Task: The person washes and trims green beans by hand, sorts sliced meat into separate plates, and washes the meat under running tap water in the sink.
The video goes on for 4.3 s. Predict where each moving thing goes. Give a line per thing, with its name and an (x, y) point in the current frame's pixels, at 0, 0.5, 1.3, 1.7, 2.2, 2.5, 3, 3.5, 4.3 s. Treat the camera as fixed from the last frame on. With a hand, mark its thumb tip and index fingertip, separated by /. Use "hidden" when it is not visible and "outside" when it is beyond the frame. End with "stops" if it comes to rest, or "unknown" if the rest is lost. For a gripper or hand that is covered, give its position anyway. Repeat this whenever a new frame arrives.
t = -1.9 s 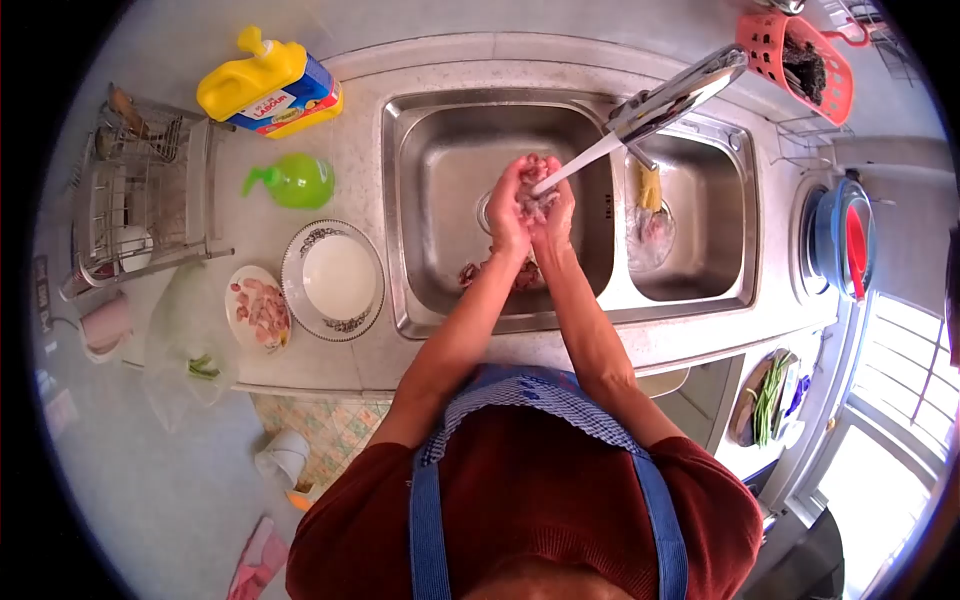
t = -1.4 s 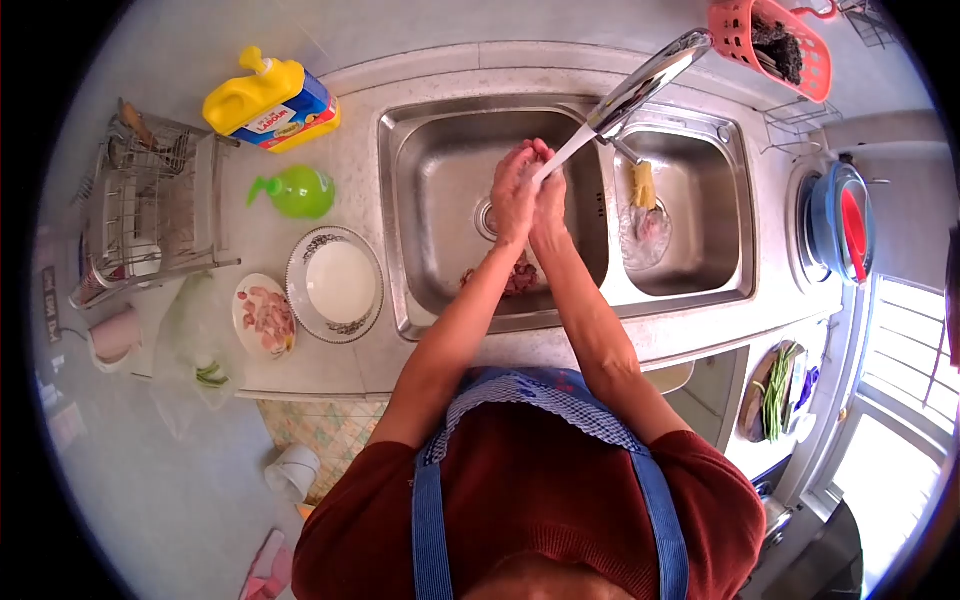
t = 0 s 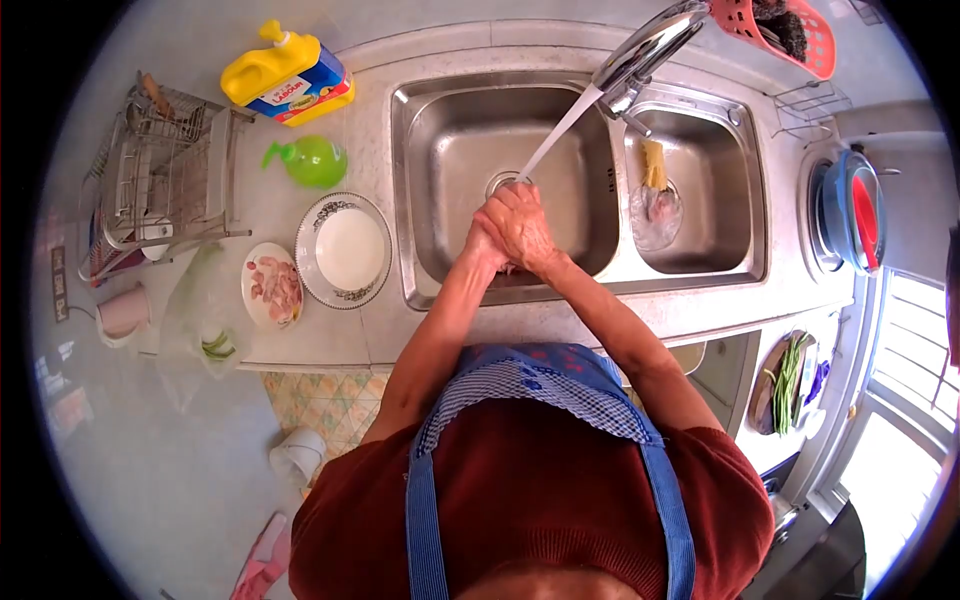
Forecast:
handful of sliced raw meat: (510, 219) (514, 204) (505, 200) (518, 212) (523, 213) (500, 207) (322, 261) (344, 251) (344, 251)
handful of sliced raw meat: hidden hidden hidden hidden hidden hidden (491, 247) (509, 249) (491, 219)
left hand: (492, 189)/(510, 184) (507, 192)/(514, 196) (471, 178)/(509, 169) (491, 183)/(504, 186) (506, 185)/(517, 189) (476, 176)/(490, 174) (280, 249)/(307, 231) (494, 237)/(490, 233) (489, 198)/(500, 200)
right hand: (479, 219)/(489, 214) (530, 176)/(508, 167) (485, 213)/(490, 185) (481, 212)/(484, 204) (490, 207)/(492, 201) (463, 207)/(460, 199) (314, 269)/(308, 236) (518, 249)/(530, 225) (497, 227)/(494, 203)

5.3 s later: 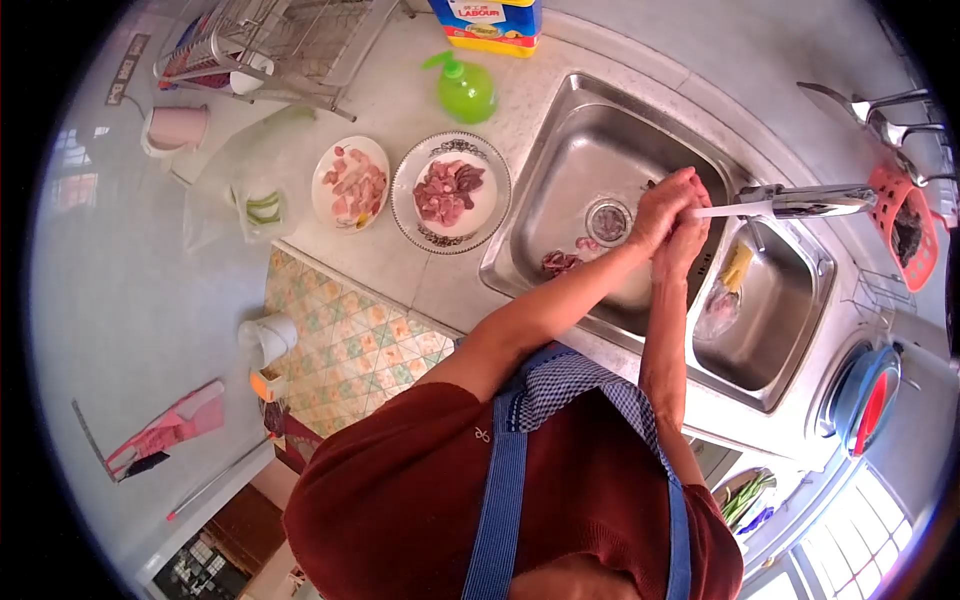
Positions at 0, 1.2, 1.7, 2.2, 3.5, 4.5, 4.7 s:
handful of sliced raw meat: (678, 207) (674, 219) (613, 264) (608, 262) (607, 250) (452, 189) (452, 189)
left hand: (689, 186)/(696, 176) (670, 180)/(681, 186) (611, 229)/(629, 238) (617, 232)/(629, 240) (632, 222)/(628, 236) (456, 164)/(438, 146) (578, 209)/(586, 195)
right hand: (698, 201)/(694, 176) (697, 209)/(685, 189) (596, 258)/(605, 242) (597, 244)/(604, 246) (592, 248)/(604, 248) (553, 191)/(540, 182) (614, 233)/(612, 226)

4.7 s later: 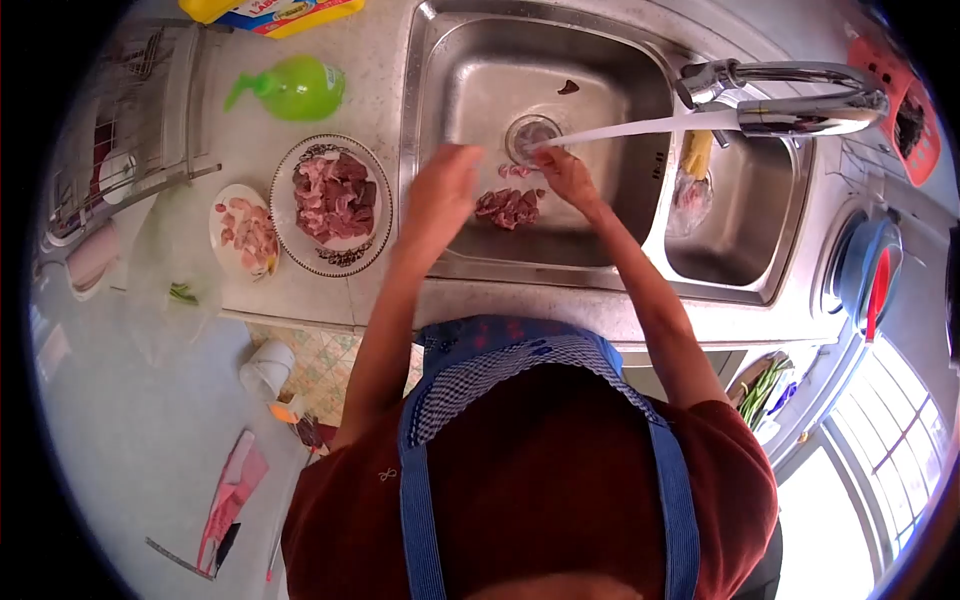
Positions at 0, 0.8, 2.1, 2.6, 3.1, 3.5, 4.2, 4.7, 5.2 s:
handful of sliced raw meat: (510, 207) (509, 208) (571, 136) (612, 163) (592, 142) (599, 150) (533, 206) (484, 216) (455, 215)
left hand: (473, 168)/(477, 148) (508, 184)/(513, 191) (564, 103)/(574, 91) (549, 127)/(582, 121) (587, 157)/(603, 113) (591, 120)/(604, 97) (511, 178)/(538, 170) (480, 184)/(502, 180) (440, 191)/(458, 185)
right hand: (539, 160)/(535, 152) (509, 179)/(496, 192) (584, 136)/(570, 116) (647, 133)/(635, 127) (626, 123)/(625, 100) (638, 128)/(622, 107) (511, 203)/(518, 192) (477, 216)/(483, 210) (448, 232)/(453, 222)

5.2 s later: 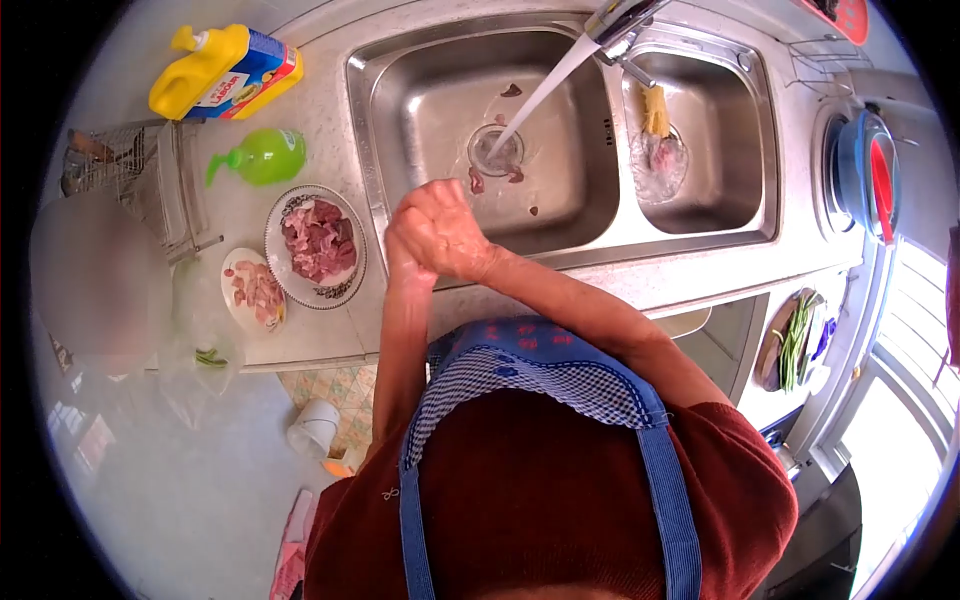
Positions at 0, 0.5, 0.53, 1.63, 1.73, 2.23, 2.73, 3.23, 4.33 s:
handful of sliced raw meat: (427, 229) (317, 233) stops
small handful of meat scraps: hidden hidden hidden (529, 217) (520, 219) (492, 205) (467, 196) (453, 189) (451, 197)
left hand: (405, 210)/(419, 201) (320, 231)/(294, 214) (321, 231)/(292, 213) (530, 213)/(525, 211) (520, 205)/(522, 213) (498, 189)/(502, 200) (466, 177)/(482, 181) (458, 178)/(467, 170) (444, 174)/(453, 181)
right hand: (406, 238)/(407, 227) (393, 199)/(377, 186) (420, 185)/(407, 174) (532, 220)/(527, 207) (523, 227)/(525, 216) (492, 152)/(488, 138) (494, 169)/(493, 160) (492, 162)/(494, 157) (494, 157)/(488, 150)

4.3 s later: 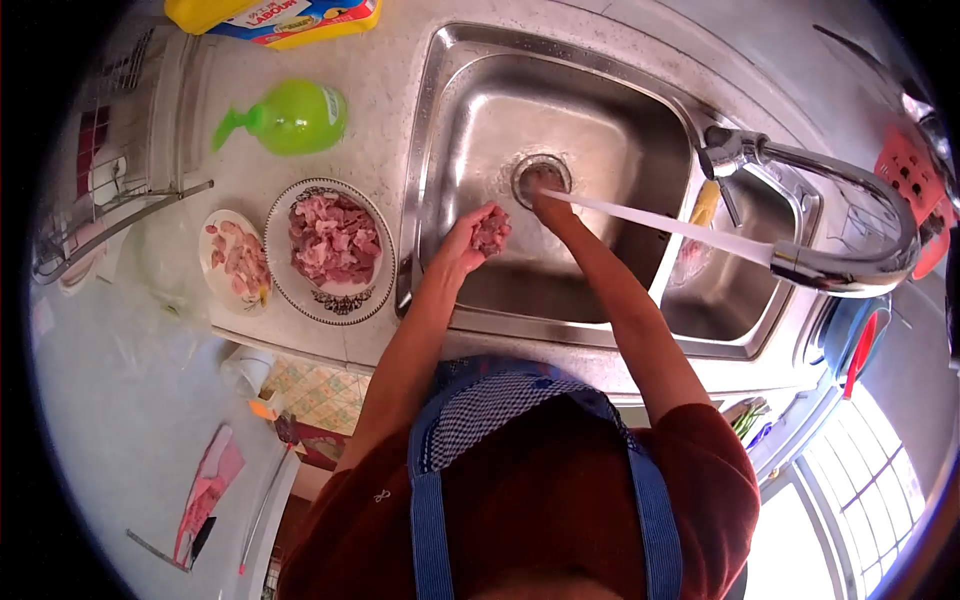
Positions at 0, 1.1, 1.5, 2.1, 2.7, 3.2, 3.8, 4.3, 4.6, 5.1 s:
chrome faucet spout: (900, 240) (900, 240) (864, 157) (878, 151) stops
small handful of meat scraps: (489, 231) (506, 235) (491, 228) (486, 240) (479, 239) (471, 234) (472, 236) (498, 226) (533, 231) (528, 250)
left hand: (490, 202)/(497, 214) (506, 206)/(510, 221) (492, 198)/(497, 212) (485, 208)/(495, 218) (476, 205)/(487, 216) (463, 203)/(478, 208) (462, 205)/(479, 208) (496, 186)/(514, 190) (539, 192)/(554, 192) (557, 230)/(556, 224)
right hand: (536, 187)/(532, 177) (613, 263)/(613, 248) (832, 151)/(790, 151) (533, 191)/(528, 182) (535, 190)/(536, 190) (563, 132)/(552, 123) (564, 160)/(540, 145) (572, 190)/(553, 160) (588, 206)/(588, 186) (586, 237)/(586, 205)

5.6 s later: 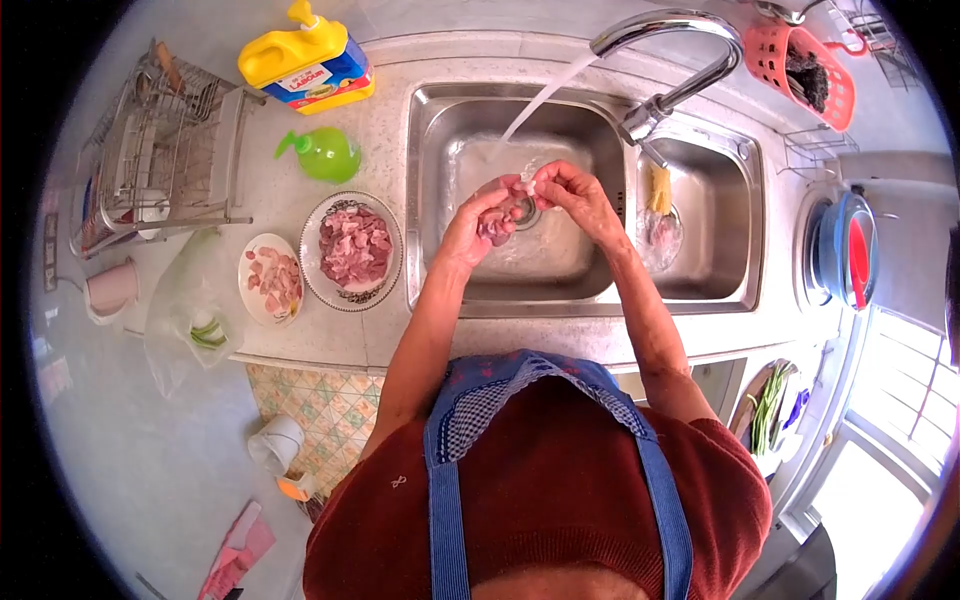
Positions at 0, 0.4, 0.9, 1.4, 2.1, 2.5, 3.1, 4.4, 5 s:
chrome faucet spout: (690, 22) (690, 22) (690, 22) (690, 22) (696, 23) (702, 101) stops
chrome faucet lever: (653, 153) (653, 153) (653, 153) (653, 153) hidden hidden (649, 153) (671, 164) hidden
small handful of meat scraps: (499, 219) (518, 231) (529, 244) (512, 270) (492, 255) (488, 268) (503, 264) (609, 208) (599, 177)
left hand: (510, 193)/(516, 188) (540, 206)/(540, 209) (550, 223)/(546, 229) (538, 261)/(537, 263) (508, 251)/(521, 240) (505, 262)/(518, 253) (521, 258)/(529, 249) (608, 200)/(621, 192) (592, 152)/(610, 152)
right hand: (540, 185)/(537, 184) (547, 198)/(548, 199) (565, 210)/(565, 212) (639, 246)/(636, 239) (629, 71)/(617, 36) (656, 166)/(641, 147) (641, 148)/(649, 144) (629, 188)/(615, 168) (608, 148)/(611, 133)

